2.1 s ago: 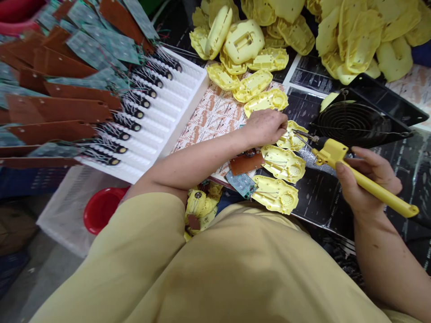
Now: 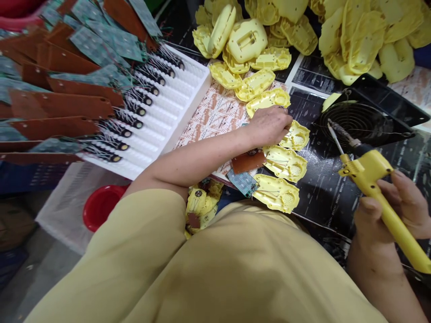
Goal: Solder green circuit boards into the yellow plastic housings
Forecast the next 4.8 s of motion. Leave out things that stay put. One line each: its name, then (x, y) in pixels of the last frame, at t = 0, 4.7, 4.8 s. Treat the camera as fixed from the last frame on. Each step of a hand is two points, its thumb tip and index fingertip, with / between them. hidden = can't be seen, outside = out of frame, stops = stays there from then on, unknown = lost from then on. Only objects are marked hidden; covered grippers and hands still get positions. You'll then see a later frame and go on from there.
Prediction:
yellow soldering gun: (374, 184) (361, 192) (357, 192)
yellow plastic housing: (268, 101) (290, 152) (291, 156)
yellow plastic housing: (255, 85) (266, 135) (265, 154)
left hand: (283, 128)/(286, 131) (283, 157)/(279, 136) (276, 170)/(279, 151)
right hand: (356, 196)/(398, 176) (335, 193)/(386, 192) unknown

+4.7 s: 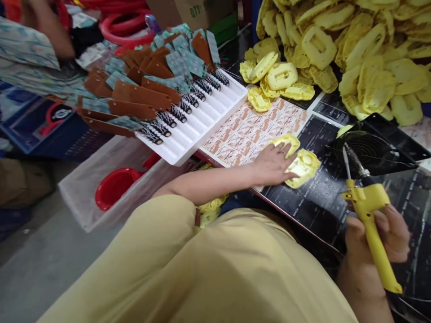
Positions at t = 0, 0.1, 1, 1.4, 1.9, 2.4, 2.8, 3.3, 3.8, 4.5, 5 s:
yellow soldering gun: (367, 211) (363, 210) (330, 205) (329, 204) (333, 204) (331, 209) (309, 193) (359, 218) (350, 217) (354, 246) (349, 242)
yellow plastic housing: (302, 168) (302, 171) (300, 204) (301, 205) (302, 204) (301, 205) (289, 189) (296, 194) stops
yellow plastic housing: (286, 145) (283, 160) (295, 171) stops
yellow plastic housing: (259, 99) (259, 99) (259, 97) (283, 149) (284, 145) stops
green and brown circuit board: hidden hidden hidden hidden hidden (180, 72) (246, 145) (252, 154) (257, 163) (257, 166) (258, 166)
left hand: (296, 169)/(295, 151) (288, 179)/(293, 164) (272, 115)/(268, 100) (274, 157)/(283, 152) (225, 104)/(231, 113) (198, 80)/(195, 85) (268, 120)/(263, 123) (292, 182)/(292, 183) (285, 182)/(287, 183) stops

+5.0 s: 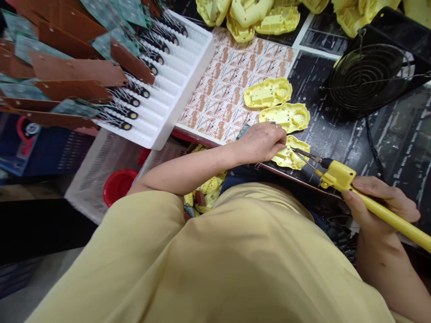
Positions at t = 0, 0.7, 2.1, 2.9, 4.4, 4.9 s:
yellow soldering gun: (350, 187) (366, 186) hidden (353, 198) hidden hidden
green and brown circuit board: (244, 132) (244, 132) (243, 135) (244, 134) (251, 150) (251, 150)
left hand: (278, 143)/(280, 146) (278, 142)/(280, 147) (279, 150)/(277, 154) (277, 149)/(277, 154) (202, 75)/(214, 75) (69, 40)/(95, 70)
right hand: (336, 189)/(351, 189) (344, 189)/(362, 192) unknown

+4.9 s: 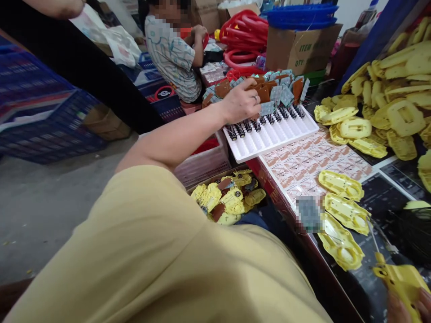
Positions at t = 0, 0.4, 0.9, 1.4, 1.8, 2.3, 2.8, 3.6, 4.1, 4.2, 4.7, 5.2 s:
yellow soldering gun: hidden hidden outside outside (421, 241) (428, 235) outside outside (421, 247) (417, 245) (382, 219) outside
green and brown circuit board: (264, 106) (302, 145) (341, 228) (374, 245) (324, 197) (319, 202) (321, 213) (310, 115) (302, 71) (309, 124) hidden hidden
left hand: (261, 104)/(254, 115) (296, 142)/(296, 145) (359, 237)/(343, 225) (389, 243)/(374, 234) (389, 200)/(365, 194) (362, 205)/(354, 209) (363, 223)/(351, 226) (340, 103)/(342, 107) (325, 44)/(323, 46) (339, 115)/(338, 115) (334, 202)/(337, 205) (339, 206)/(340, 209)

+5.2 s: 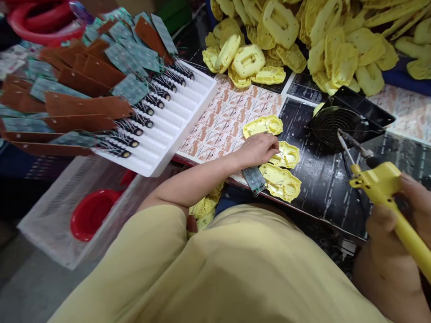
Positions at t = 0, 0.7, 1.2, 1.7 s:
yellow soldering gun: (384, 193) (322, 189) (324, 190) (340, 187)
right hand: (369, 201)/(388, 182) (311, 190)/(316, 192) (308, 192)/(317, 193) (322, 189)/(332, 191)

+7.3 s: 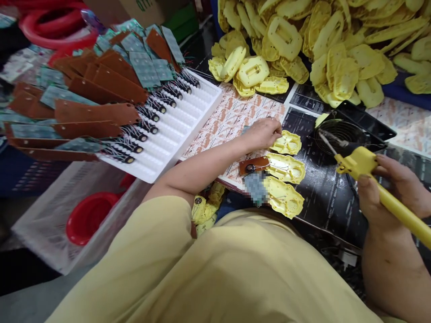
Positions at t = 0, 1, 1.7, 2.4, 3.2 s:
yellow soldering gun: (367, 175) (333, 159) (341, 163) (327, 170) (340, 174)
right hand: (350, 175)/(366, 155) (321, 163)/(328, 159) (329, 166)/(338, 160) (316, 172)/(324, 165) (327, 176)/(338, 173)

